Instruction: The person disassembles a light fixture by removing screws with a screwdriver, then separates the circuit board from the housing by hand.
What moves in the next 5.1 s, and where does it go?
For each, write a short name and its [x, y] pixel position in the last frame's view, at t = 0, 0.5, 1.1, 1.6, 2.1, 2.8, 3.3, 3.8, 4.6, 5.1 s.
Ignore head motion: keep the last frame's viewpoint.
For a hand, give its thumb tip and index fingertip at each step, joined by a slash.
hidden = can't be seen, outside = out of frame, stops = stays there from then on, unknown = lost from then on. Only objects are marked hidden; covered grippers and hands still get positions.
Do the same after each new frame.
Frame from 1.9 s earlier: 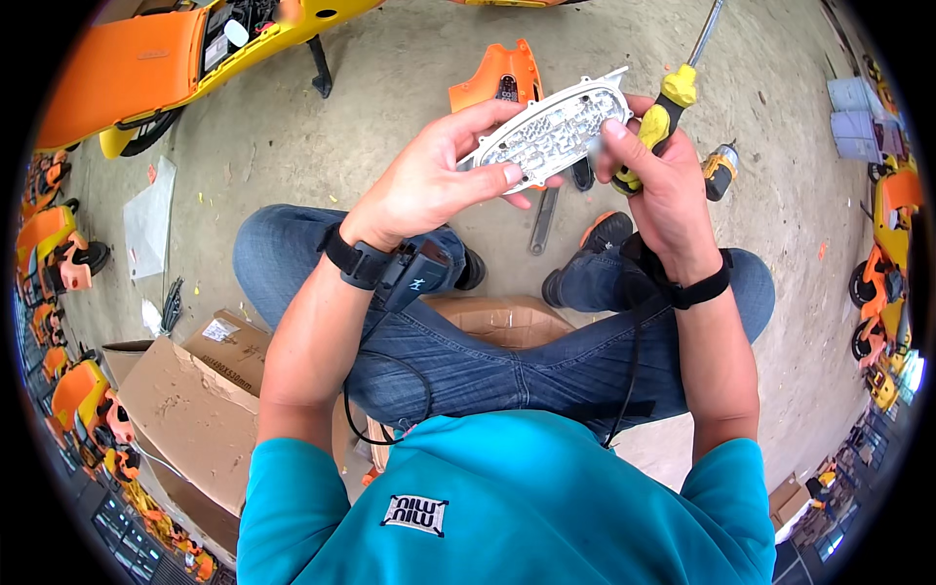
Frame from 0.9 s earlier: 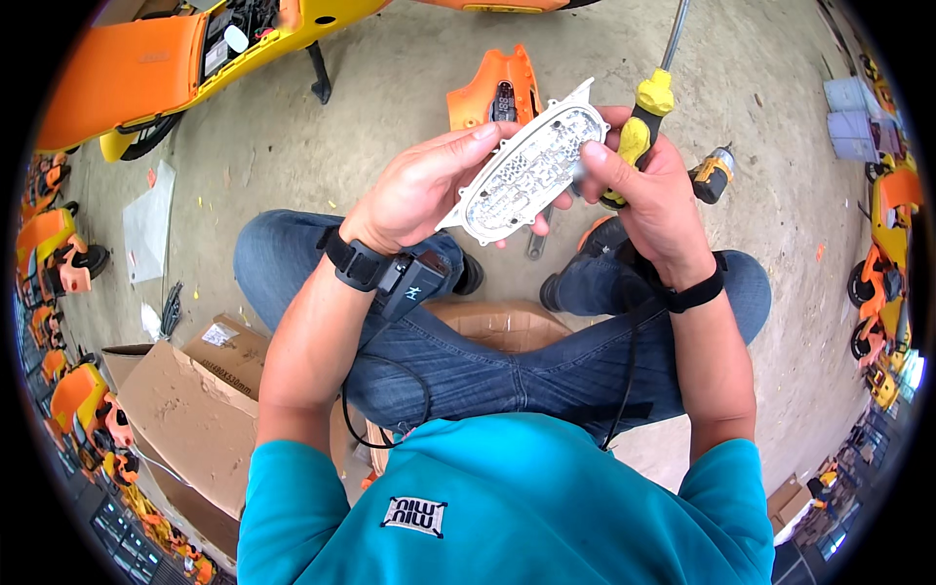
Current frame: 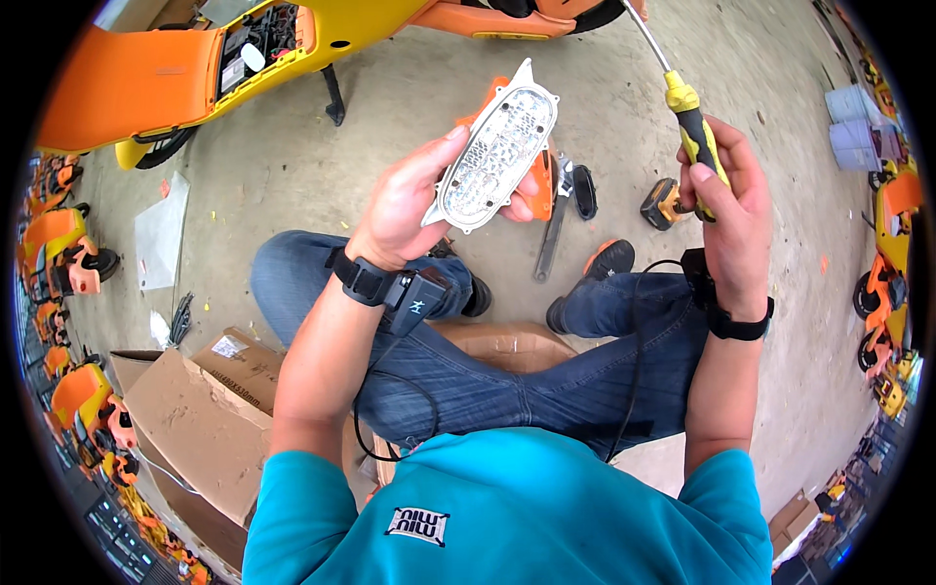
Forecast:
white oval LED light fixture: [496, 155] [484, 139] [473, 135] [490, 123] [497, 96] [451, 134] [457, 134] [461, 135] [462, 134] [469, 134]
yellow and black screwdriver: [683, 101] [710, 106] [662, 136] [652, 138] [634, 143] [620, 142] [617, 140] [611, 140] stops
left hand: [452, 124]/[523, 136] [434, 111]/[513, 119] [431, 113]/[504, 122] [482, 128]/[510, 110] [499, 140]/[497, 101] [449, 125]/[466, 103] [457, 130]/[472, 106] [440, 119]/[474, 107] [445, 122]/[477, 110] [457, 131]/[481, 113]
right hand: [696, 164]/[689, 120] [766, 157]/[755, 126] [728, 159]/[726, 140] [717, 156]/[713, 145] [701, 153]/[684, 168] [696, 135]/[665, 167] [697, 140]/[671, 170] [701, 141]/[666, 161] [698, 143]/[667, 165] [689, 152]/[664, 166]

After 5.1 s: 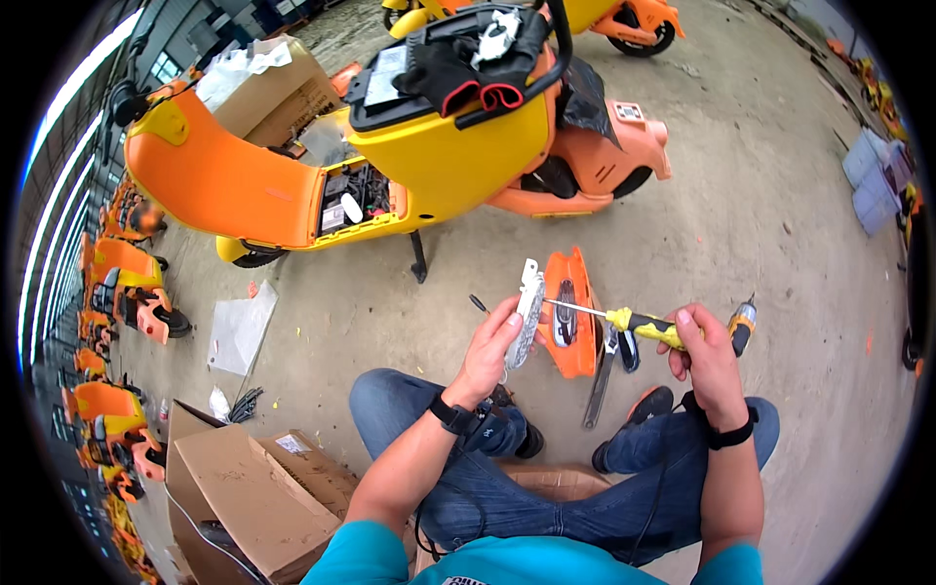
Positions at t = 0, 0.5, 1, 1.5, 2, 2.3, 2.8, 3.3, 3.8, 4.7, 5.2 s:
white oval LED light fixture: [526, 314] [529, 313] [525, 315] [525, 315] [518, 319] [517, 322] [518, 322] [522, 326] [561, 360] [576, 371] [577, 370]
yellow and black screwdriver: [624, 319] [627, 319] [623, 318] [623, 319] [621, 317] [619, 319] [634, 315] [650, 284] [635, 308] [649, 326] [648, 326]
left hand: [518, 314]/[536, 297] [521, 315]/[537, 295] [517, 316]/[535, 298] [516, 317]/[533, 297] [510, 311]/[530, 299] [506, 313]/[530, 302] [505, 304]/[534, 300] [498, 303]/[545, 300] [541, 331]/[586, 345] [561, 352]/[595, 358] [568, 381]/[594, 352]
right hand: [684, 312]/[668, 325] [682, 311]/[670, 325] [680, 310]/[664, 325] [678, 312]/[665, 325] [675, 312]/[663, 324] [671, 314]/[662, 325] [692, 303]/[680, 315] [676, 328]/[659, 310] [648, 323]/[624, 329] [611, 348]/[614, 339] [612, 348]/[616, 339]

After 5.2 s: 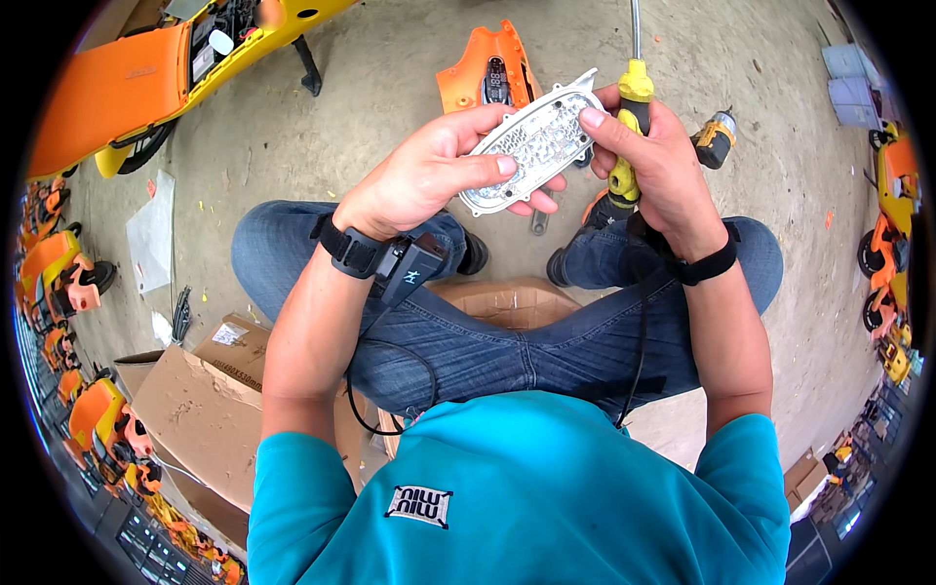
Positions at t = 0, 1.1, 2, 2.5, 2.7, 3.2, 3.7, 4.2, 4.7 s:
white oval LED light fixture: [531, 148] [530, 145] [529, 143] [533, 147] [537, 151] [519, 113] [521, 101] [516, 92] [501, 79]
yellow and black screwdriver: [636, 89] [639, 87] [642, 87] [649, 94] [658, 96] [640, 163] [510, 234] [508, 213] [506, 228]
left hand: [520, 162]/[552, 123] [501, 157]/[552, 117] [467, 115]/[547, 112] [472, 122]/[553, 119] [480, 131]/[558, 126] [475, 96]/[533, 89] [473, 91]/[524, 81] [469, 79]/[523, 68] [455, 70]/[515, 58]
right hand: [585, 114]/[584, 107] [595, 106]/[588, 102] [600, 107]/[594, 101] [604, 109]/[604, 106] [616, 114]/[609, 107] [585, 164]/[601, 135] [493, 232]/[487, 127] [505, 217]/[496, 104] [498, 227]/[473, 131]

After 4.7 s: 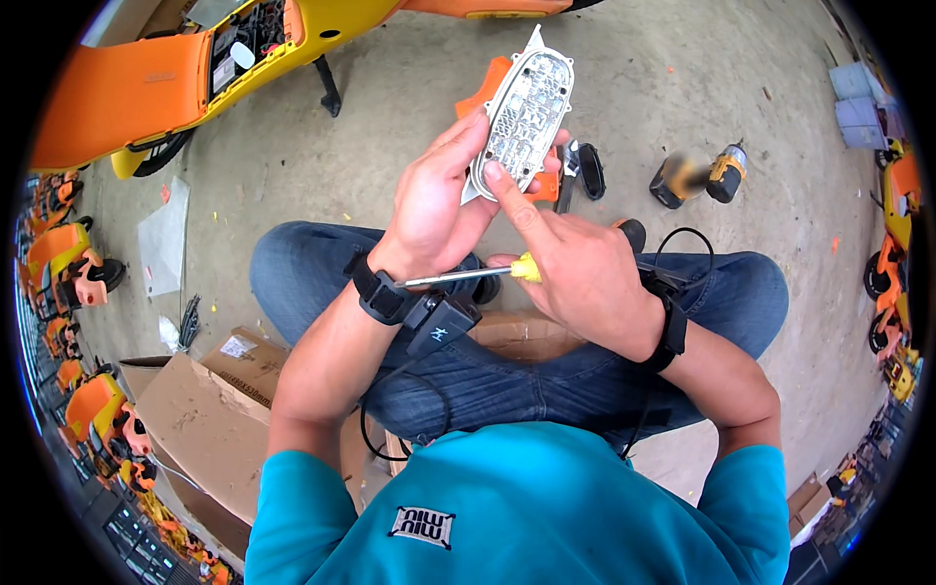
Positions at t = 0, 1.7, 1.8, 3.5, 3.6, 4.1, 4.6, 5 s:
white oval LED light fixture: [524, 121] [572, 172] [575, 170] [542, 67] [544, 71] [553, 89] [527, 76] [427, 55]
yellow and black screwdriver: [524, 268] [673, 156] [676, 156] [705, 173] [697, 180] [660, 181] [695, 137] [638, 131]
left hand: [479, 111]/[537, 100] [541, 238]/[587, 153] [542, 238]/[586, 151] [474, 69]/[538, 56] [474, 75]/[540, 60] [477, 87]/[543, 70] [469, 83]/[527, 57] [369, 63]/[445, 31]
right hand: [515, 266]/[496, 173] [633, 144]/[613, 127] [637, 142]/[618, 127] [661, 157]/[663, 157] [649, 173]/[652, 169] [629, 202]/[628, 162] [685, 143]/[672, 101] [662, 195]/[659, 106]

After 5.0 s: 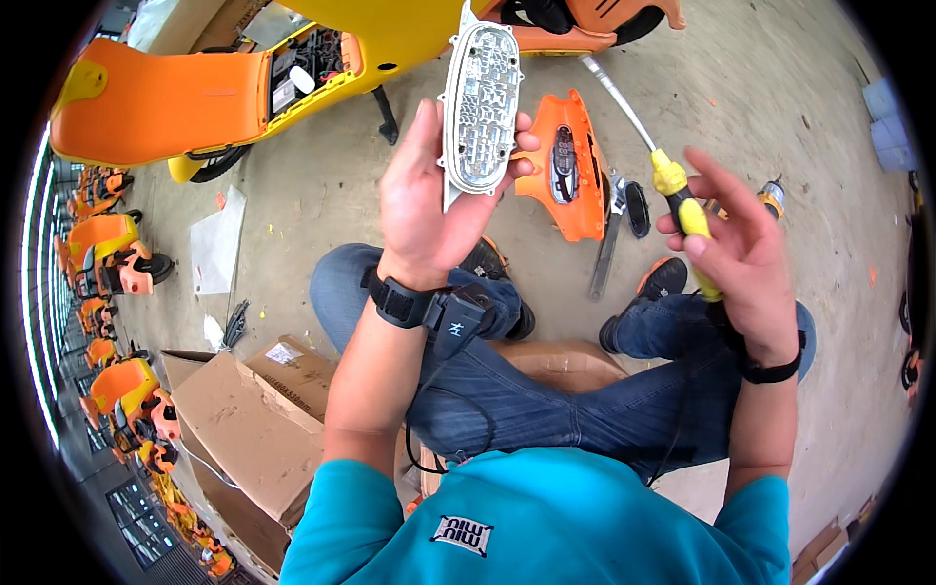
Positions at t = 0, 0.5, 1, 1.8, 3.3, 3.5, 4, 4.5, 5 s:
white oval LED light fixture: [481, 107] [466, 118] [494, 137] [493, 135] [519, 155] [518, 153] [509, 150] stops
yellow and black screwdriver: [671, 180] [700, 158] [690, 156] [679, 157] [676, 163] [678, 159] [671, 155] [671, 154] [662, 156]
left hand: [429, 112]/[497, 84] [424, 113]/[485, 86] [474, 127]/[517, 97] [502, 148]/[511, 98] [534, 171]/[541, 137] [534, 169]/[541, 139] [524, 160]/[531, 126] stops
right hand: [691, 241]/[691, 154] [776, 204]/[763, 168] [755, 200]/[752, 172] [736, 213]/[746, 184] [753, 178]/[741, 175] [743, 189]/[743, 168] [742, 177]/[741, 148] [745, 169]/[734, 157] [735, 184]/[728, 163]

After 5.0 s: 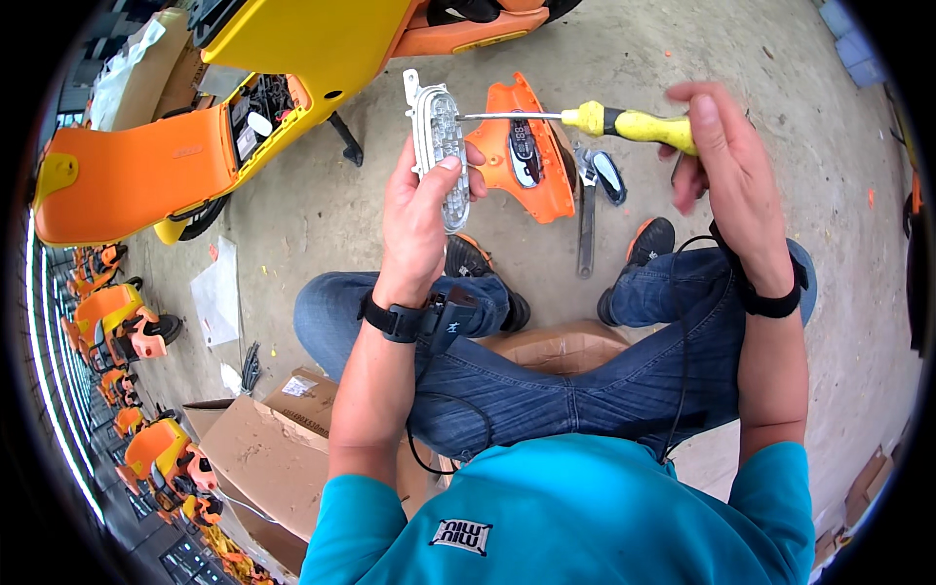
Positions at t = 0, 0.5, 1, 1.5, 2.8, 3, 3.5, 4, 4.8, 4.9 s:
white oval LED light fixture: [440, 155] [436, 156] [438, 153] [446, 155] [527, 185] [530, 185] [539, 172] [526, 198] [467, 167] [464, 166]
yellow and black screwdriver: [594, 118] [594, 116] [598, 113] [606, 106] [608, 168] [608, 163] [608, 153] [628, 228] [607, 185] [610, 189]
left hand: [452, 162]/[460, 128] [451, 162]/[459, 129] [450, 159]/[460, 124] [456, 161]/[469, 127] [532, 194]/[546, 153] [540, 199]/[550, 153] [555, 205]/[556, 154] [541, 188]/[554, 159] [450, 142]/[481, 133] [447, 137]/[481, 130]
right hand: [679, 128]/[670, 108] [682, 121]/[670, 101] [688, 107]/[676, 84] [704, 102]/[685, 78] [562, 169]/[571, 163] [565, 166]/[575, 160] [571, 165]/[572, 161] [569, 144]/[585, 167] [575, 193]/[575, 191] [575, 196]/[575, 191]

